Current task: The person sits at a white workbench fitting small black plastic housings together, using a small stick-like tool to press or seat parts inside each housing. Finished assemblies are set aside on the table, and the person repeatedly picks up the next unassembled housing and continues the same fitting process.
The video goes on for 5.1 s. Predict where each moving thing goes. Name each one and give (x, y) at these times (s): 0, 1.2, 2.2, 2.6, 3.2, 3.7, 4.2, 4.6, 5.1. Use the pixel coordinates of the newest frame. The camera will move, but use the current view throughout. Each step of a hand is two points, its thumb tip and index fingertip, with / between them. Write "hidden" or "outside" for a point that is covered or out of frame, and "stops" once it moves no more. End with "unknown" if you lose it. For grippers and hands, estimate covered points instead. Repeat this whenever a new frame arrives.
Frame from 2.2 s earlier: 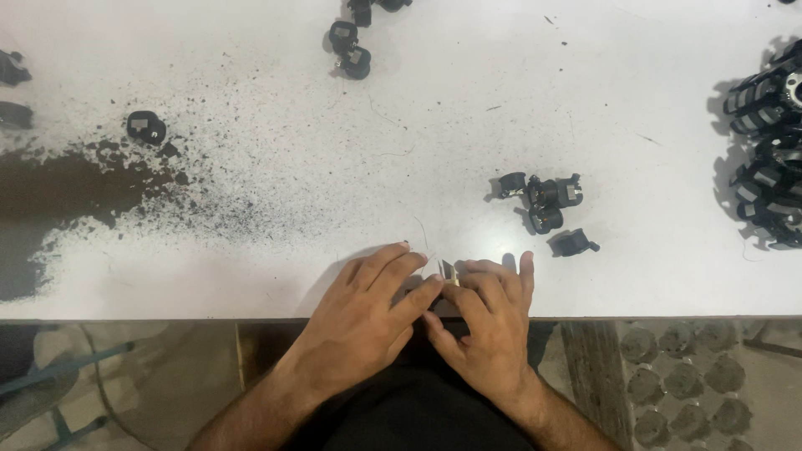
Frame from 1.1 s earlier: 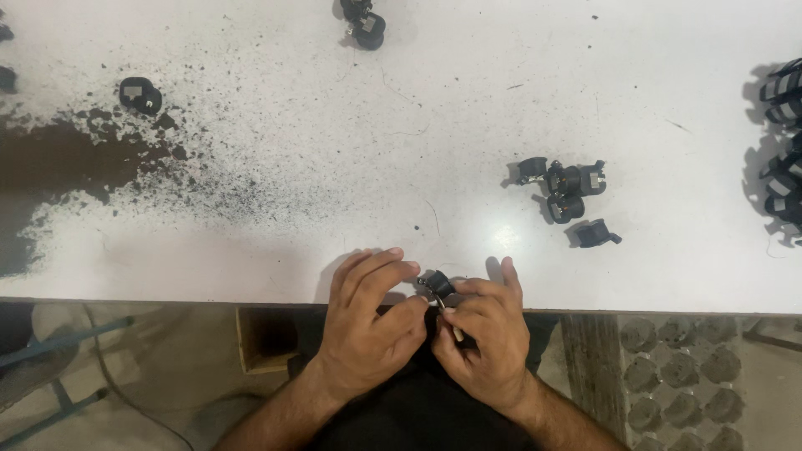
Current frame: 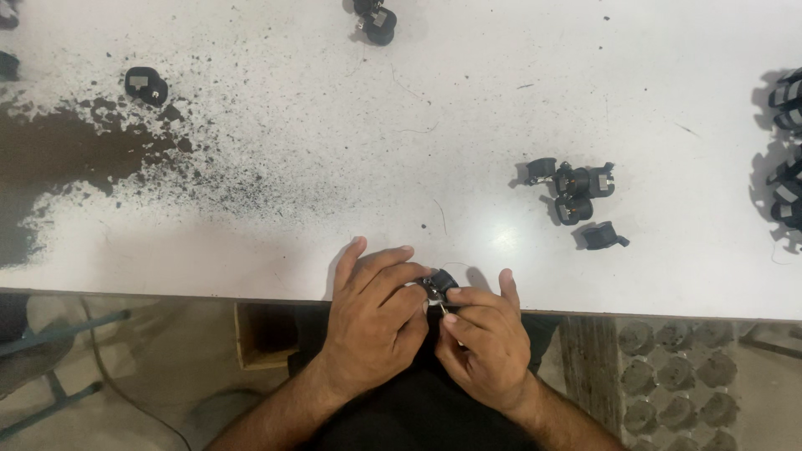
small blade tool with taped handle: (446, 313) (456, 269) (446, 314) (704, 277) (667, 252) (581, 220) (577, 223) (561, 232) (499, 251)
bunch of black plastic housings: (575, 193) (575, 193) (575, 193) (576, 198) outside stops
black plastic housing: hidden outside outside outside outside outside outside outside (409, 223)
black plastic housing: hidden outside outside outside outside outside (182, 90) (409, 187) (409, 187)
black plastic housing: (145, 85) (145, 85) (145, 85) (145, 85) (145, 85) (145, 85) (360, 137) (468, 196) (468, 196)
left hand: (417, 304)/(422, 303) (425, 302)/(419, 296) (425, 306)/(415, 305) (566, 306)/(582, 218) (565, 221)/(571, 147) outside (378, 193)/(381, 165) (378, 233)/(349, 206) (433, 250)/(402, 217)
right hand: (443, 321)/(449, 323) (430, 311)/(443, 281) (441, 329)/(450, 321) (678, 286)/(723, 289) (660, 256)/(670, 260) (575, 228)/(585, 229) (573, 230)/(582, 229) (558, 239)/(571, 235) (505, 278)/(496, 266)

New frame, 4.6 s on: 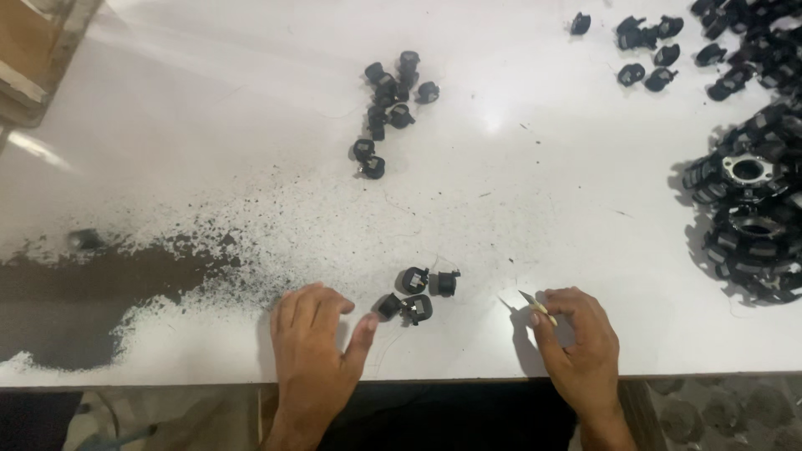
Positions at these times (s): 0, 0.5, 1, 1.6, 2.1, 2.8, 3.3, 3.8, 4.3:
small blade tool with taped handle: (538, 307) (487, 328) (471, 336) (463, 389) (459, 388) (450, 388) (446, 374) (450, 334) (446, 340)
black plastic housing: (417, 308) (416, 310) (454, 355) (443, 353) (443, 354) (438, 354) (439, 351) (436, 355) (433, 359)
left hand: (380, 319)/(357, 299) (430, 331)/(402, 305) (439, 377)/(446, 354) (433, 376)/(429, 365) (435, 379)/(434, 372) (429, 374)/(428, 362) (424, 372)/(426, 363) (418, 364)/(412, 350) (427, 374)/(423, 361)
right hand: (536, 313)/(547, 309) (496, 352)/(485, 341) (451, 381)/(461, 345) (458, 393)/(469, 383) (453, 388)/(457, 383) (452, 396)/(451, 386) (450, 383)/(450, 380) (436, 372)/(442, 342) (431, 379)/(439, 348)

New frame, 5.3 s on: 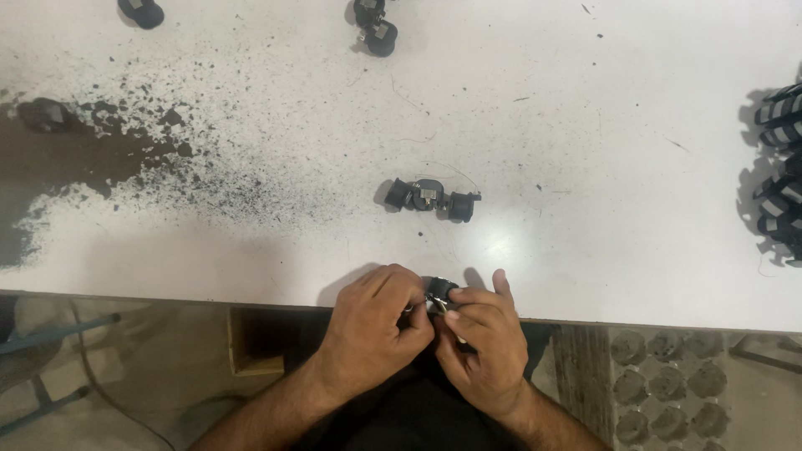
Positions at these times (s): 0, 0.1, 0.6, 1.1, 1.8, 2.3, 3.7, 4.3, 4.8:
small blade tool with taped handle: (442, 308) (441, 306) (490, 277) (451, 264) (464, 268) (464, 269) (448, 322) (446, 323) (440, 315)
black plastic housing: (439, 292) (437, 293) (552, 230) stops
black plastic housing: (399, 193) (399, 193) (395, 201) (432, 293) (438, 289) (442, 288) (437, 285) stops
left hand: (419, 308)/(413, 303) (421, 311)/(415, 304) (396, 222)/(390, 189) (415, 311)/(428, 278) (418, 343)/(420, 316) (418, 305)/(424, 291) (422, 306)/(422, 302) stops
right hand: (438, 322)/(451, 319) (437, 322)/(445, 318) (490, 297)/(485, 289) (427, 310)/(439, 274) (430, 305)/(454, 283) (430, 307)/(454, 284) (439, 319)/(445, 315) stops

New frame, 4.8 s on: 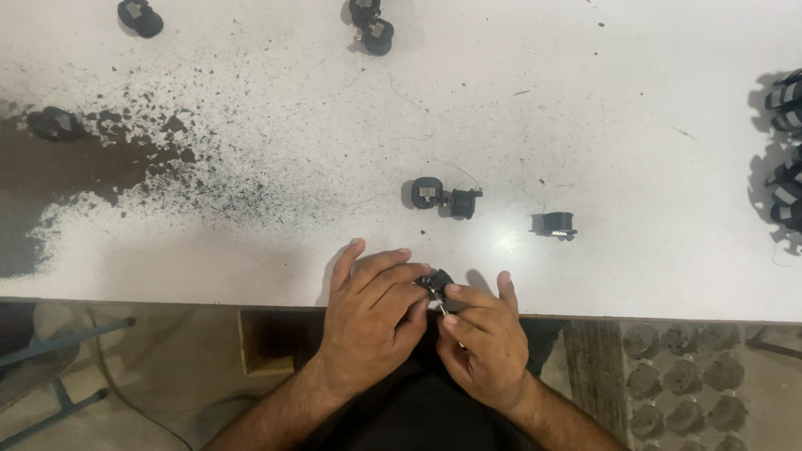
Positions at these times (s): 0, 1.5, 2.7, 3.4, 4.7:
small blade tool with taped handle: (445, 312) (451, 265) (447, 309) (492, 252) (461, 326)
black plastic housing: (439, 283) (434, 292) (451, 291) (549, 231) (549, 231)
black plastic housing: (464, 203) (464, 203) (464, 203) (450, 276) (449, 289)
left hand: (423, 301)/(423, 295) (419, 307)/(413, 302) (433, 310)/(427, 306) (440, 292)/(451, 256) (431, 305)/(430, 292)
right hand: (444, 317)/(448, 318) (426, 311)/(439, 278) (448, 322)/(452, 315) (473, 299)/(480, 271) (451, 323)/(460, 319)

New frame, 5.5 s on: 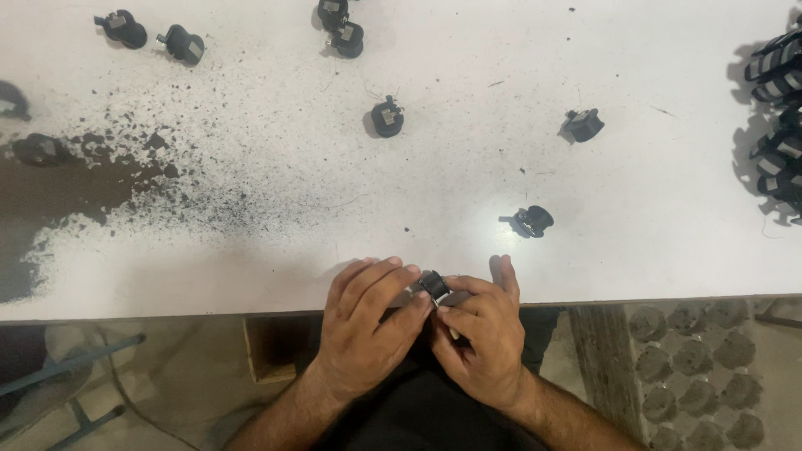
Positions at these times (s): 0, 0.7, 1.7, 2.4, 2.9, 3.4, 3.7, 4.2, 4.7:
small blade tool with taped handle: (446, 319) (436, 312) (444, 260) (445, 263) (454, 302) (442, 318) (432, 306) (513, 240) (472, 241)
black plastic housing: (434, 284) (431, 285) (429, 288) (431, 291) (427, 291) (422, 284) (421, 287) (498, 222) (539, 157)
black plastic housing: (387, 118) (387, 118) (387, 118) (387, 118) (387, 118) (387, 118) (387, 118) (387, 118) (410, 219)
left hand: (428, 305)/(426, 296) (418, 299)/(418, 291) (414, 292)/(412, 279) (407, 294)/(403, 283) (407, 303)/(402, 298) (406, 308)/(399, 303) (409, 308)/(400, 304) (385, 215)/(361, 186) (420, 240)/(407, 222)
right hand: (434, 317)/(441, 316) (436, 318)/(440, 320) (427, 303)/(432, 272) (425, 309)/(435, 282) (443, 319)/(448, 312) (440, 323)/(446, 319) (435, 317)/(439, 314) (508, 252)/(522, 245) (461, 282)/(460, 256)

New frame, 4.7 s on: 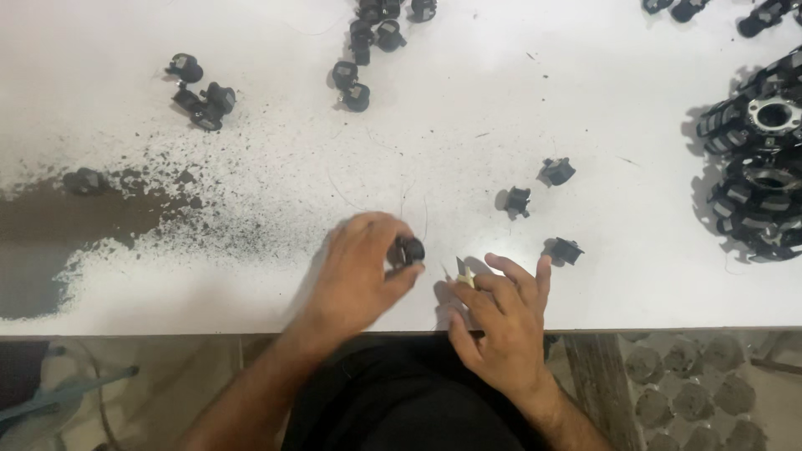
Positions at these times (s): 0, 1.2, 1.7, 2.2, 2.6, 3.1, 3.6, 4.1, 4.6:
small blade tool with taped handle: (464, 274) (438, 344) (437, 335) (434, 338) (435, 342) (427, 330) (443, 274) (431, 289) (431, 289)
black plastic housing: (407, 252) (421, 306) (416, 302) (416, 304) (414, 303) (412, 303) (413, 300) (414, 306) (413, 308)
left hand: (416, 273)/(404, 255) (410, 323)/(409, 308) (409, 326)/(405, 319) (414, 326)/(414, 321) (404, 322)/(401, 315) (404, 324)/(407, 313) (402, 305)/(396, 286) (394, 319)/(392, 313) (394, 317)/(387, 307)
right hand: (454, 313)/(452, 287) (430, 345)/(440, 337) (431, 337)/(437, 331) (426, 339)/(430, 329) (430, 342)/(434, 339) (427, 334)/(427, 333) (431, 323)/(437, 291) (415, 327)/(426, 298) (418, 329)/(423, 298)

